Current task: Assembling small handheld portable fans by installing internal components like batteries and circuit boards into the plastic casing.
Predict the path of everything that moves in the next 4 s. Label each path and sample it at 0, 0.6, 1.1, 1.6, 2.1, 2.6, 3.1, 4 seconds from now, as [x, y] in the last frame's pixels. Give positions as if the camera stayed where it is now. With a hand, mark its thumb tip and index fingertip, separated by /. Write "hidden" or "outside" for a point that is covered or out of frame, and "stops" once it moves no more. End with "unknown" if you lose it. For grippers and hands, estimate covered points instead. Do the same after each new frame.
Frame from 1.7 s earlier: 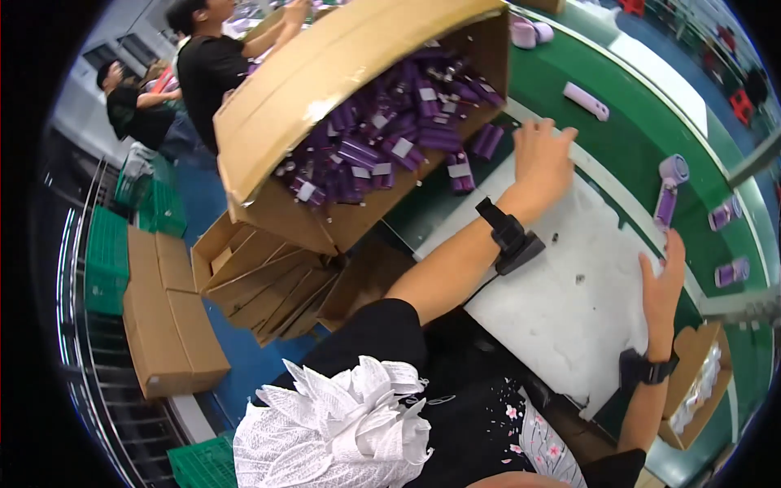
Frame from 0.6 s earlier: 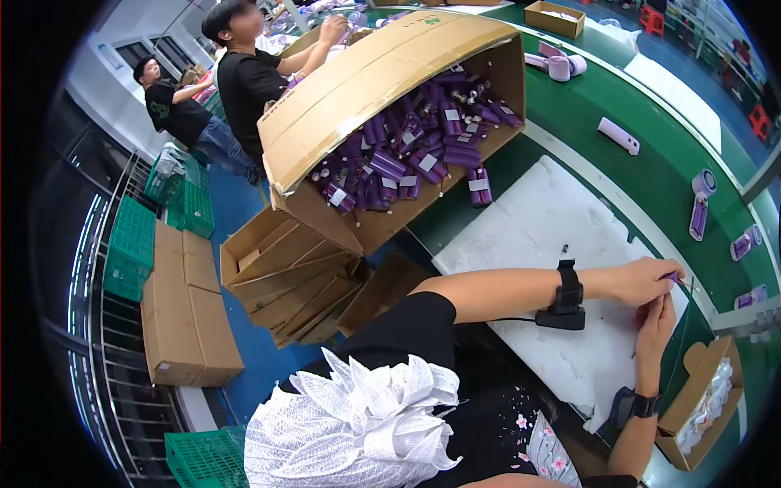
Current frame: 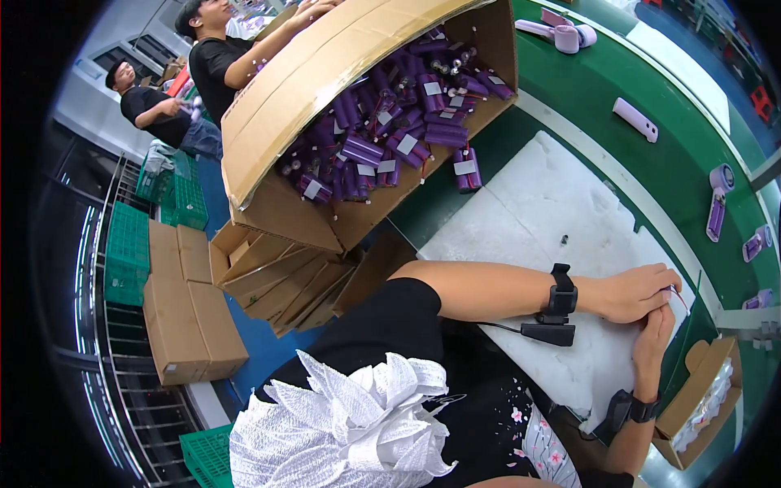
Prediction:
purple battery pack with wires: [668, 289] [658, 281] [644, 282] [630, 239] [647, 288] [635, 287] [635, 291] [653, 304]
lilac fan with open handle: [574, 28] [574, 28] [574, 28] [574, 28] [574, 28] [574, 28] [574, 28] [675, 111]
left hand: [664, 296]/[672, 293] [658, 287]/[668, 279] [647, 285]/[662, 274] [634, 217]/[646, 210] [639, 183]/[650, 151] [540, 39]/[555, 27] [554, 52]/[575, 41] [650, 111]/[643, 111]
right hand: [655, 300]/[641, 297] [645, 292]/[633, 290] [633, 290]/[625, 292] [695, 301]/[697, 289] [619, 283]/[633, 268] [607, 284]/[622, 275] [609, 289]/[622, 278] [632, 284]/[632, 286]

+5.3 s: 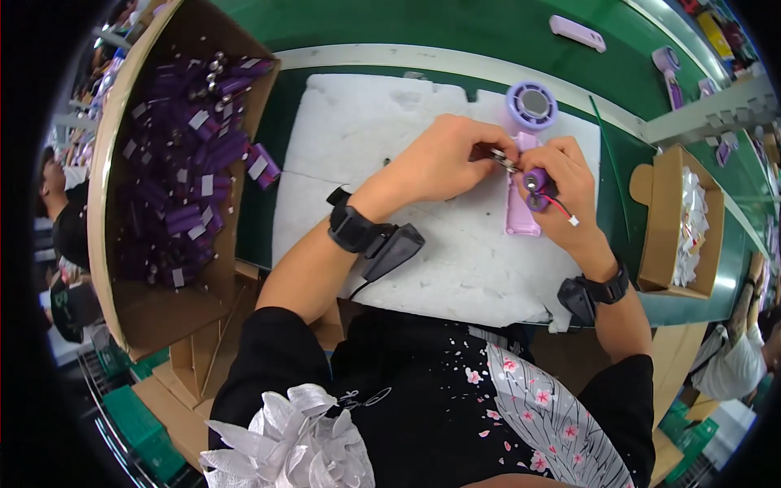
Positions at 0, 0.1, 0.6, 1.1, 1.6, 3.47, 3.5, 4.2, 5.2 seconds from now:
purple battery pack with wires: [538, 190] [538, 187] [526, 192] [555, 165] [516, 193] [537, 176] [537, 175] [542, 175] [548, 166]
lilac fan with open handle: [527, 152] [528, 152] [512, 156] [486, 157] [484, 153] [498, 163] [498, 164] [507, 167] [504, 161]
left hand: [485, 163]/[507, 157] [487, 163]/[509, 157] [479, 177]/[495, 171] [462, 167]/[469, 155] [480, 167]/[481, 159] [472, 164]/[496, 136] [473, 164]/[497, 136] [485, 162]/[499, 145] [489, 166]/[502, 136]
right hand: [523, 180]/[529, 168] [522, 183]/[528, 169] [507, 187]/[516, 174] [524, 157]/[529, 152] [490, 182]/[489, 170] [503, 174]/[506, 163] [504, 170]/[509, 156] [511, 167]/[518, 141] [516, 151]/[527, 138]

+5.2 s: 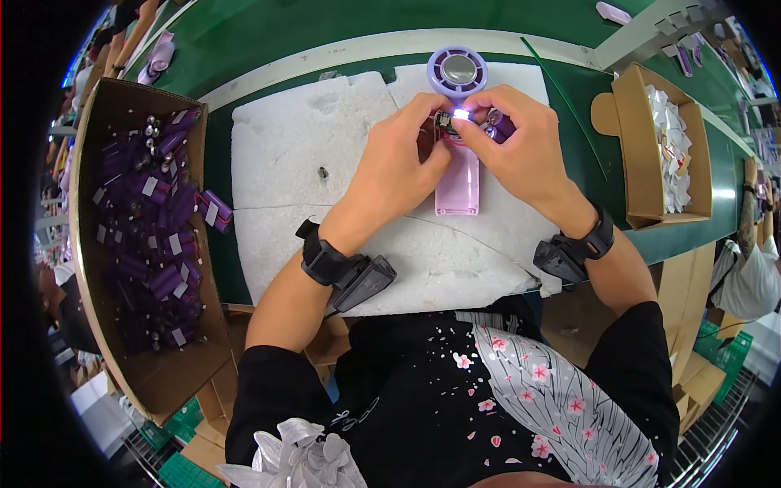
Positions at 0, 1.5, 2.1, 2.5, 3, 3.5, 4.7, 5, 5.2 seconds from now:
purple battery pack with wires: [499, 127] [510, 143] [514, 131] [502, 152] [488, 154] [489, 144] [438, 171] stops
lilac fan with open handle: [458, 134] [470, 133] [474, 131] [454, 123] [428, 115] [429, 119] [433, 123] stops
left hand: [439, 145]/[444, 110] [449, 149]/[456, 118] [445, 138]/[468, 123] [435, 129]/[455, 115] [415, 132]/[437, 106] [423, 137]/[437, 105] [416, 130]/[439, 110] stops
right hand: [461, 121]/[468, 105] [470, 138]/[473, 126] [474, 134]/[488, 123] [475, 182]/[466, 130] [482, 164]/[450, 127] [520, 178]/[457, 113] [445, 202]/[438, 154] stops

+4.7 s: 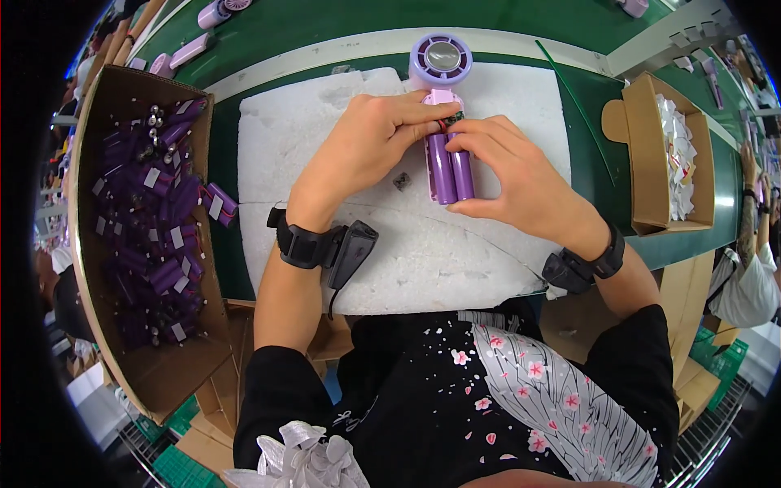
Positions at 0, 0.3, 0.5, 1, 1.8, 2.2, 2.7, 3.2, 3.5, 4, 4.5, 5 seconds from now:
purple battery pack with wires: [450, 167] [451, 160] [453, 161] [453, 160] [466, 182] [473, 183] [487, 126] outside stops
lilac fan with open handle: [445, 117] [446, 112] [449, 114] [450, 114] [461, 124] [469, 128] [483, 85] outside stops
left hand: [430, 122]/[455, 102] [432, 119]/[455, 99] [433, 119]/[457, 99] [432, 130]/[451, 103] [462, 165]/[473, 114] [460, 169]/[473, 119] [458, 131]/[459, 85] [400, 70]/[381, 36] outside outside outside outside
right hand: [459, 199]/[453, 148] [462, 203]/[453, 148] [463, 198]/[456, 148] [459, 195]/[461, 155] [456, 140]/[474, 133] [472, 170]/[477, 150] [486, 152]/[483, 94] [478, 120]/[478, 106] [461, 117]/[464, 110] [446, 107]/[450, 104] stops

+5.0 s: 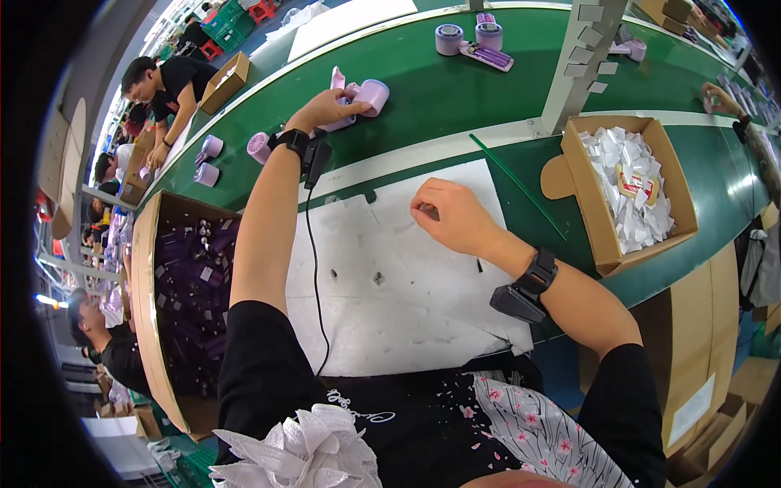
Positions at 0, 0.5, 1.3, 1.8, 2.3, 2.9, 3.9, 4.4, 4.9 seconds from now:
lilac fan head without handle: [371, 98] [387, 93] [435, 177] [430, 196] [446, 169] [469, 81] [488, 87] stops
lilac fan with open handle: [338, 100] [348, 102] [378, 108] [378, 108] [378, 108] [378, 108] [392, 176] [297, 198] [294, 198]
lilac fan with open handle: [260, 148] [260, 148] [260, 148] [260, 148] [260, 148] [260, 148] [260, 148] [383, 103] [376, 137]
left hand: [368, 107]/[353, 96] [394, 109]/[382, 73] [405, 179]/[417, 158] [418, 210]/[406, 158] [436, 168]/[430, 136] [459, 79]/[451, 73] [408, 214]/[399, 159] [332, 196]/[318, 176] [336, 198]/[317, 179]
right hand: [416, 212]/[419, 210] [414, 211]/[417, 209] [417, 197]/[433, 142] [438, 188]/[433, 155] [466, 149]/[440, 147] [433, 175]/[427, 170] [455, 162]/[446, 148] [430, 94]/[423, 64] [444, 122]/[439, 120]

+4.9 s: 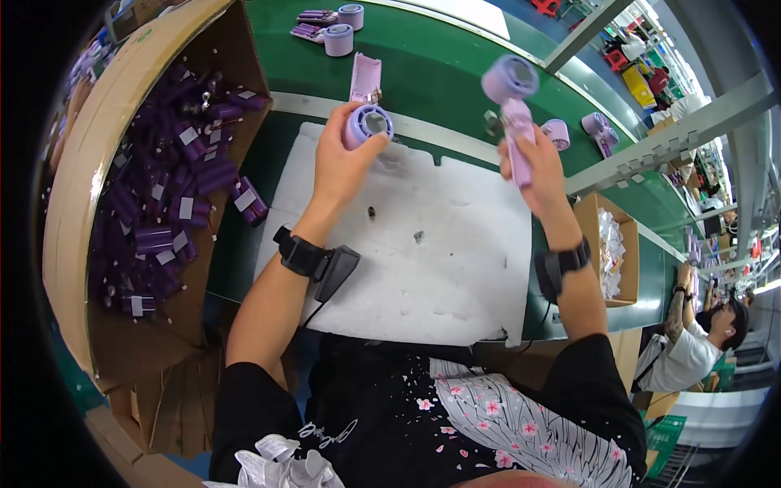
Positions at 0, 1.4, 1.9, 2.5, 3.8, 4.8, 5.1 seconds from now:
purple battery pack with white label: [249, 201] [257, 207] [455, 146] [518, 238] [512, 227] stops
lilac fan with open handle: [366, 107] [468, 214] [479, 215] [463, 218] [478, 218] [472, 221] [472, 220]
lilac fan with open handle: [515, 116] [557, 223] stops
left hand: [385, 135]/[366, 106] [257, 176]/[249, 167] [411, 195]/[428, 182] [445, 250]/[451, 218] [463, 231]/[471, 203] [457, 223]/[451, 215] [459, 227]/[454, 222]
right hand: [515, 134]/[503, 129] [479, 231]/[479, 204] [496, 218]/[518, 195] [479, 231]/[496, 231] [480, 227]/[481, 205] [479, 218]/[486, 208] [479, 216]/[487, 208]

